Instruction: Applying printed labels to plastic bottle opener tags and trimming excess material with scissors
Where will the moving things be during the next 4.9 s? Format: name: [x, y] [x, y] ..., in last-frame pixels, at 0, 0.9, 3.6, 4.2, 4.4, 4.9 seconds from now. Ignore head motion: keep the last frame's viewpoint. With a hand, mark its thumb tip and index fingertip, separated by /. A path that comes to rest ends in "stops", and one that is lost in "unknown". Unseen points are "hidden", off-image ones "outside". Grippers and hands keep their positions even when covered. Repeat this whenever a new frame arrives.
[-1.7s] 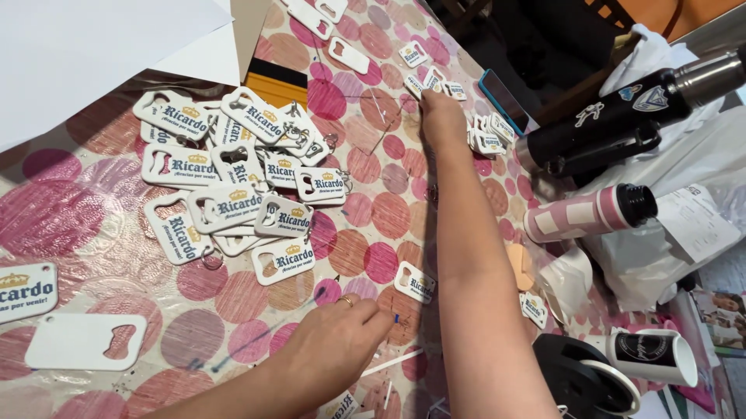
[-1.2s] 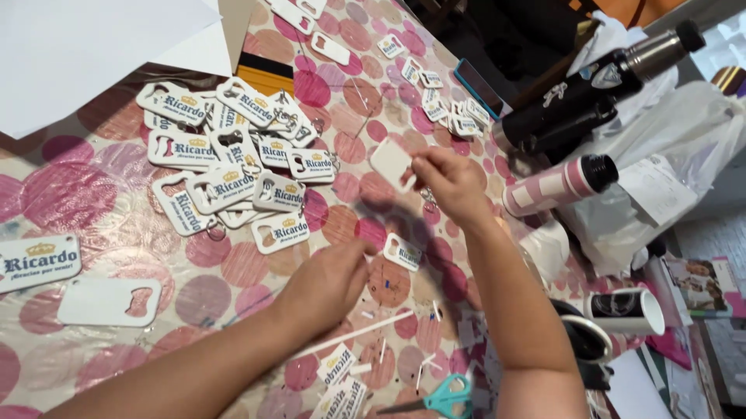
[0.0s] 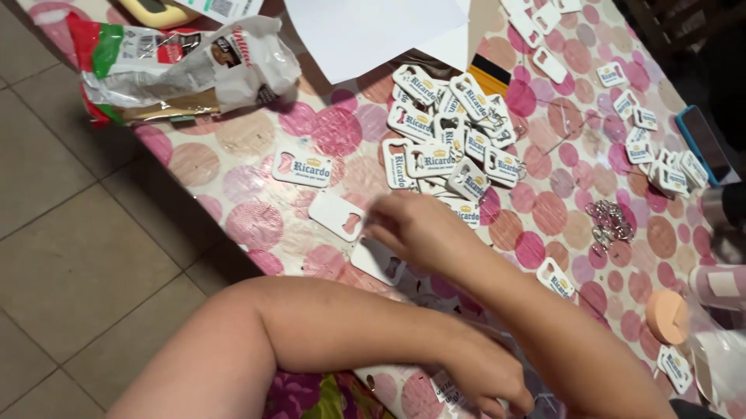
Ricardo-labeled bottle opener tag: [611, 74] [611, 74] [624, 101] [583, 228] [557, 310] [545, 297]
left hand: [503, 416]/[510, 412] [513, 405]/[520, 406] [484, 373]/[480, 371] [566, 306]/[561, 276] [557, 328]/[573, 279] [540, 307]/[547, 291]
right hand: [367, 229]/[370, 222] [304, 202]/[303, 188] [623, 106]/[638, 90] [580, 227]/[577, 224] [558, 302]/[549, 295] [594, 256]/[603, 254]

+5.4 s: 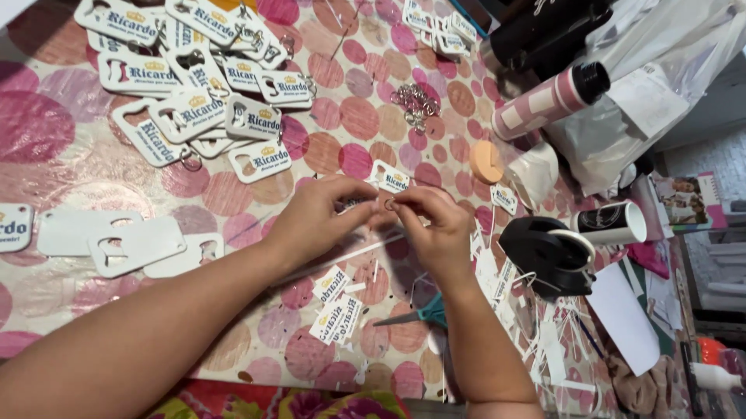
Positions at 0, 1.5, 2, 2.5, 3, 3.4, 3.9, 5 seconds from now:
Ricardo-labeled bottle opener tag: [359, 209] [369, 213] [365, 224] [364, 228] [363, 212] [371, 233] [372, 239] [337, 128]
left hand: [373, 208]/[381, 194] [376, 222]/[379, 211] [375, 221]/[382, 212] [369, 223]/[375, 217] [386, 223]/[385, 202] [376, 224]/[381, 219] [376, 236]/[378, 225] [377, 241]/[366, 216]
right hand: [395, 203]/[397, 194] [397, 217]/[401, 218] [393, 217]/[394, 219] [387, 224]/[383, 214] [407, 215]/[397, 206] [389, 221]/[387, 230] [387, 227]/[391, 240] [345, 116]/[366, 119]

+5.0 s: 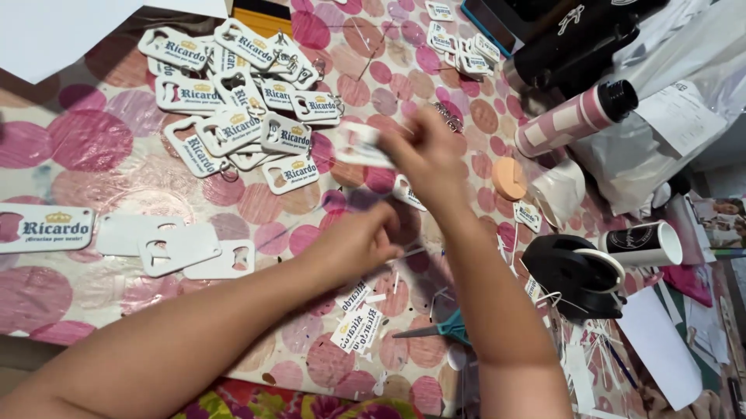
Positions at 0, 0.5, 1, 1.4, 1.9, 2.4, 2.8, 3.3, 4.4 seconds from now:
Ricardo-labeled bottle opener tag: [365, 145] [260, 89] stops
Ricardo-labeled bottle opener tag: [407, 193] [407, 193] [411, 205] [407, 235] [383, 200] [379, 210] [393, 193] stops
small stack of Ricardo-labeled tags: hidden hidden hidden hidden [472, 60] [472, 60] [472, 60] [462, 52] [456, 205]
left hand: [400, 254]/[390, 230] [384, 242]/[384, 230] [383, 234]/[387, 210] [400, 238]/[413, 216] [388, 226]/[388, 199] [379, 225]/[387, 186] [373, 207]/[386, 174] [378, 210]/[381, 189] [380, 220]/[389, 197]
right hand: [373, 135]/[393, 138] [380, 136]/[383, 122] [421, 218]/[426, 216] [419, 244]/[421, 247] [439, 143]/[441, 141] [444, 145]/[445, 140] [473, 83]/[478, 73] [446, 56]/[471, 50] [488, 218]/[490, 215]

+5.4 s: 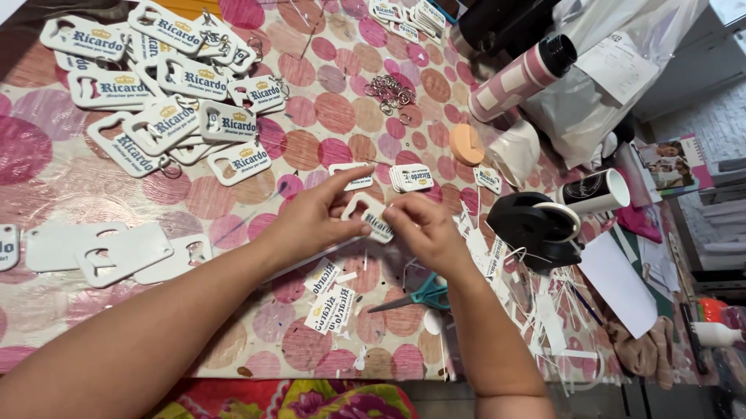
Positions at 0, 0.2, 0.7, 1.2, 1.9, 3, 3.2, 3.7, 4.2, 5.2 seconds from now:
Ricardo-labeled bottle opener tag: [369, 218] [374, 212] [376, 214] [375, 211] [372, 209] [393, 167] hidden hidden hidden hidden
Ricardo-labeled bottle opener tag: hidden hidden hidden hidden hidden hidden hidden hidden [415, 32] [381, 184]
left hand: [363, 235]/[366, 168] [360, 239]/[372, 178] [363, 238]/[377, 186] [359, 235]/[367, 183] [364, 234]/[371, 186] [363, 280]/[367, 269] [363, 274]/[363, 265] [361, 262]/[353, 262] [359, 266]/[350, 265] [358, 198]/[361, 180]
right hand: [386, 213]/[384, 218] [393, 206]/[387, 214] [408, 198]/[395, 201] [426, 198]/[423, 194] [413, 207]/[405, 202] [412, 159]/[423, 151] [367, 172]/[372, 164] [412, 45]/[406, 44] [418, 44]/[421, 50] [397, 172]/[401, 186]

